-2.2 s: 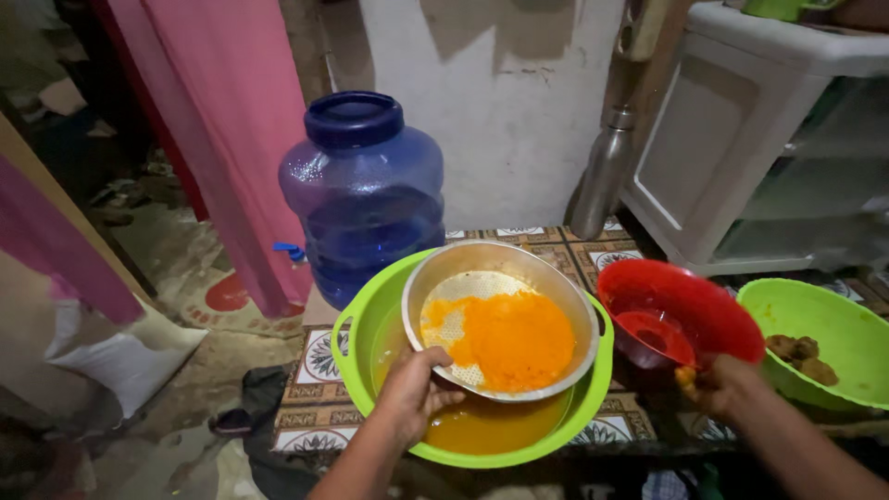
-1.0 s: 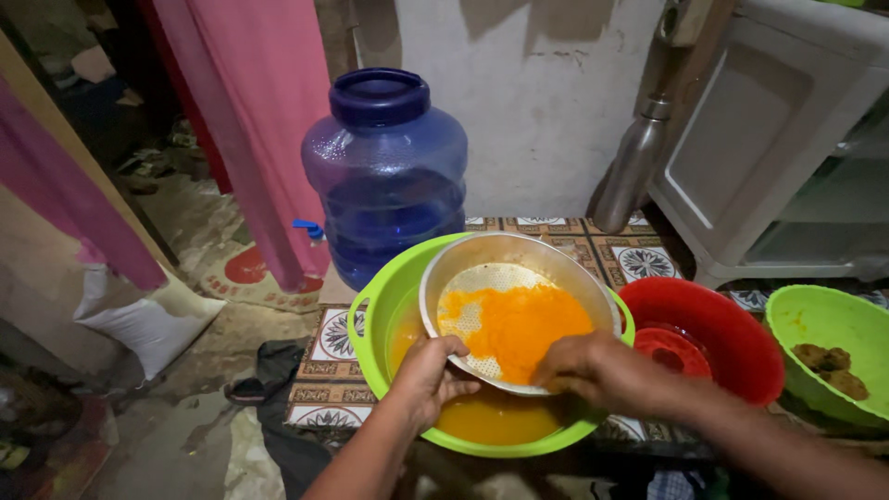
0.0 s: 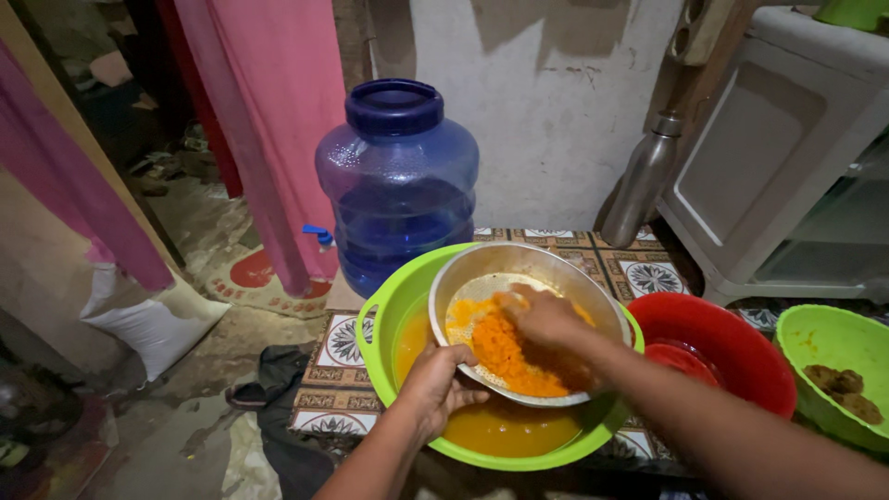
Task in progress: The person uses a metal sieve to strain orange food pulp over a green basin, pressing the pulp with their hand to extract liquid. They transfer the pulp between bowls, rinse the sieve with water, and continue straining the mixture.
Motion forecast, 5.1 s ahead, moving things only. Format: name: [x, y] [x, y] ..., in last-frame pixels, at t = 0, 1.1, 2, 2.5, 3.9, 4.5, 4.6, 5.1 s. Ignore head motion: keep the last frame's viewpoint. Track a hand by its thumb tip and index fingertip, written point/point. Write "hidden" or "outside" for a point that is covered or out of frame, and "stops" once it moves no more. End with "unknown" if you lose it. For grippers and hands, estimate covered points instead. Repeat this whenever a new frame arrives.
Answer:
round metal sieve: [529, 324] [523, 326] [520, 325] [518, 327] hidden [519, 303] [520, 309] [526, 324]
right hand: [496, 298]/[511, 281] [515, 269]/[520, 278] [505, 290]/[521, 293] [522, 260]/[508, 283] [514, 261]/[525, 289] [522, 283]/[532, 301] [520, 286]/[527, 307] [522, 302]/[538, 264]

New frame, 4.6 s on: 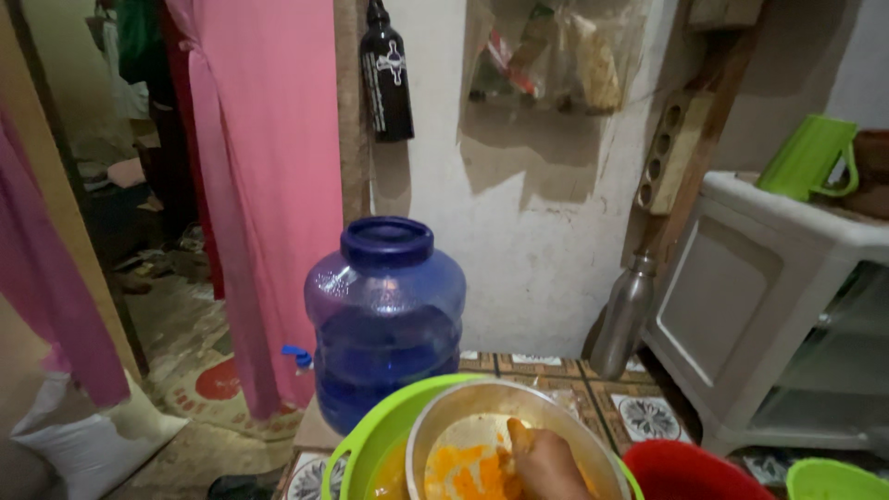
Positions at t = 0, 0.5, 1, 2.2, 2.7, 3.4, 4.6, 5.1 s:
round metal sieve: [511, 450] [518, 472] stops
left hand: [453, 484]/[445, 438] outside/[459, 483] outside/[464, 483] outside/[458, 484] stops
right hand: [511, 422]/[518, 445] [514, 445]/[529, 402] [521, 444]/[525, 442] [524, 491]/[543, 469] [501, 438]/[496, 437] outside/[511, 469] [542, 439]/[525, 418] [546, 427]/[526, 413]

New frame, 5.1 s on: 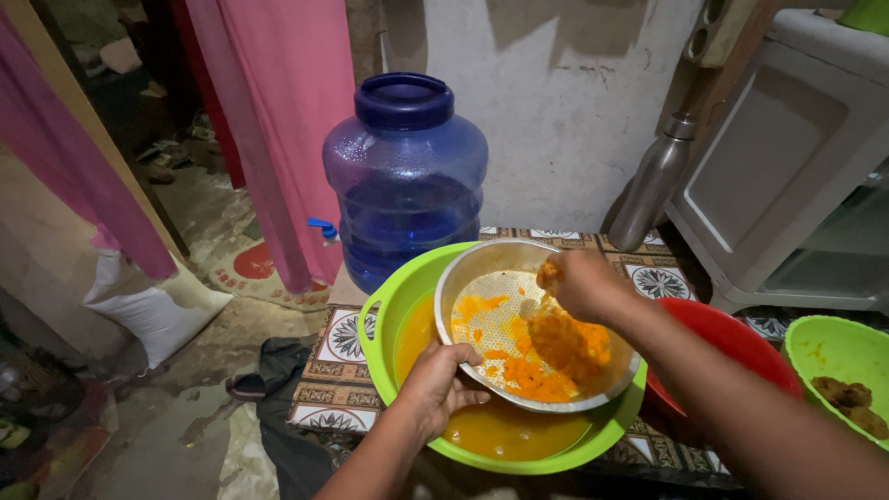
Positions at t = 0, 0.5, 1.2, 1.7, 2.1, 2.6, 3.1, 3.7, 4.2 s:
left hand: [477, 355]/[473, 339] [478, 354]/[479, 339] [482, 358]/[478, 341] [480, 356]/[468, 325] [481, 355]/[475, 331] [484, 354]/[479, 330] [481, 348]/[477, 335] [483, 335]/[480, 329] [482, 336]/[479, 332]
right hand: [564, 290]/[544, 278] [619, 281]/[610, 284] [599, 299]/[594, 287] [549, 362]/[541, 361] [551, 355]/[539, 343] [515, 305]/[511, 302] [494, 291]/[492, 276] [558, 384]/[556, 380] [549, 397]/[544, 372]

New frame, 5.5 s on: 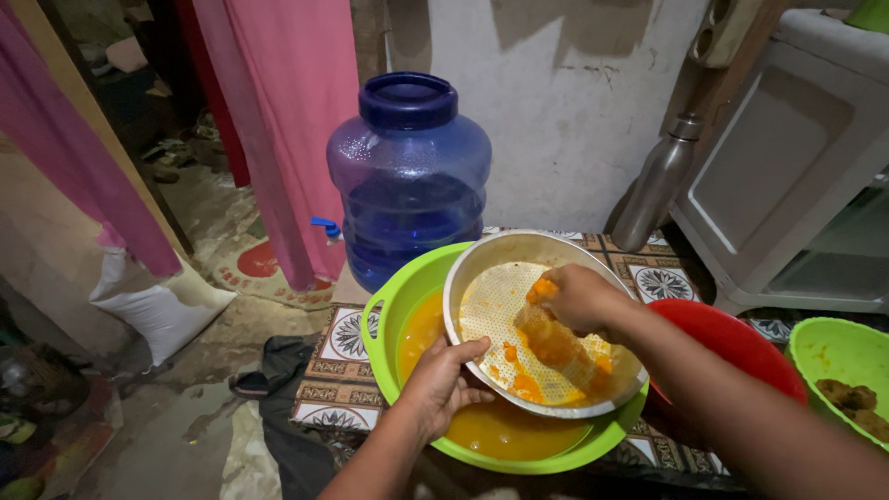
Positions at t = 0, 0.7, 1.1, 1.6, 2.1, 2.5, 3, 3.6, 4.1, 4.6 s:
right hand: [543, 307]/[535, 299] [635, 298]/[627, 302] [722, 353]/[717, 343] [596, 309]/[585, 298] [542, 345]/[534, 341] [503, 379]/[506, 370] [600, 388]/[593, 384] [582, 401]/[566, 393] [693, 333]/[692, 345] [707, 361]/[712, 357]

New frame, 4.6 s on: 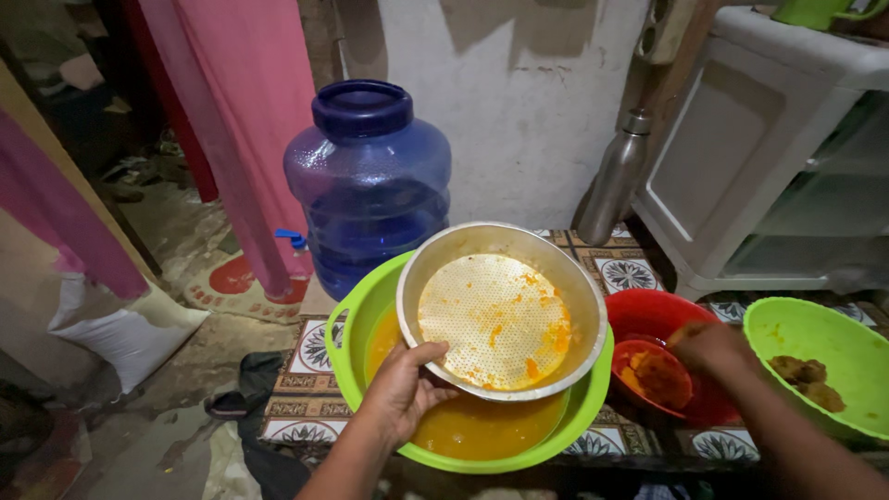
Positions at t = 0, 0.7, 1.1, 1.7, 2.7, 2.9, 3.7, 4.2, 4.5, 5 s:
round metal sieve: [501, 311] [494, 308] [496, 312] [772, 310] [873, 346] stops
left hand: [442, 341]/[444, 329] [436, 342]/[435, 331] [429, 333]/[432, 328] [440, 339]/[461, 346] [485, 343]/[488, 356] [518, 361]/[506, 329] outside outside outside outside
right hand: [669, 342]/[674, 338] [623, 310]/[620, 315] [582, 330]/[591, 318] [861, 387]/[868, 381] [733, 346]/[725, 339] [660, 368]/[661, 357] unknown

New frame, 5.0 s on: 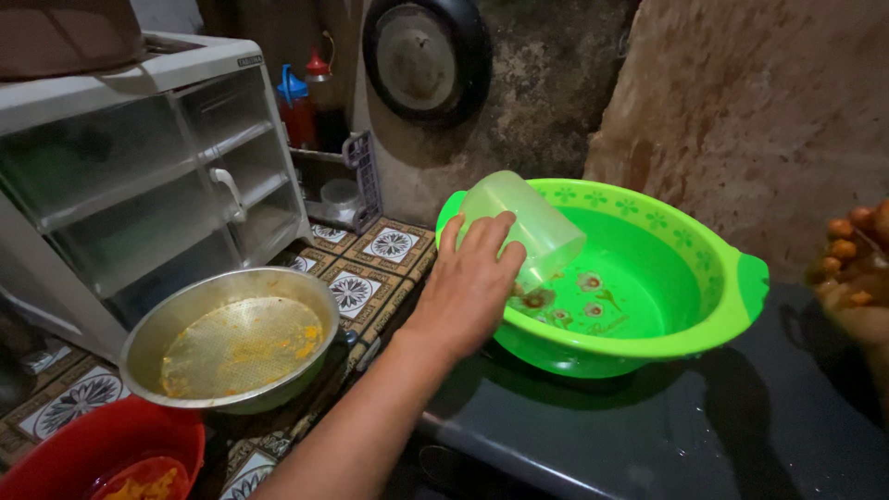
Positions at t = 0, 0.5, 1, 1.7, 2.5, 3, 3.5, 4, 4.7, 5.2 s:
clear plastic measuring cup: [525, 229] [538, 222] [532, 226] [537, 246] [547, 250] [574, 259] [498, 169] [174, 345] [94, 449] [106, 431]
left hand: [510, 282]/[512, 253] [526, 248]/[494, 227] [523, 229]/[484, 227] [540, 262]/[516, 232] [543, 258]/[541, 254] [555, 224]/[551, 231] [424, 149]/[423, 167] outside outside outside
right hand: [888, 240]/[861, 233] [871, 228]/[842, 240] [848, 243]/[804, 257] [861, 194]/[809, 208] [856, 206]/[806, 219] [827, 225]/[791, 231] [748, 133]/[718, 150] [261, 343]/[247, 363] [156, 437]/[134, 450] [118, 438]/[102, 448]

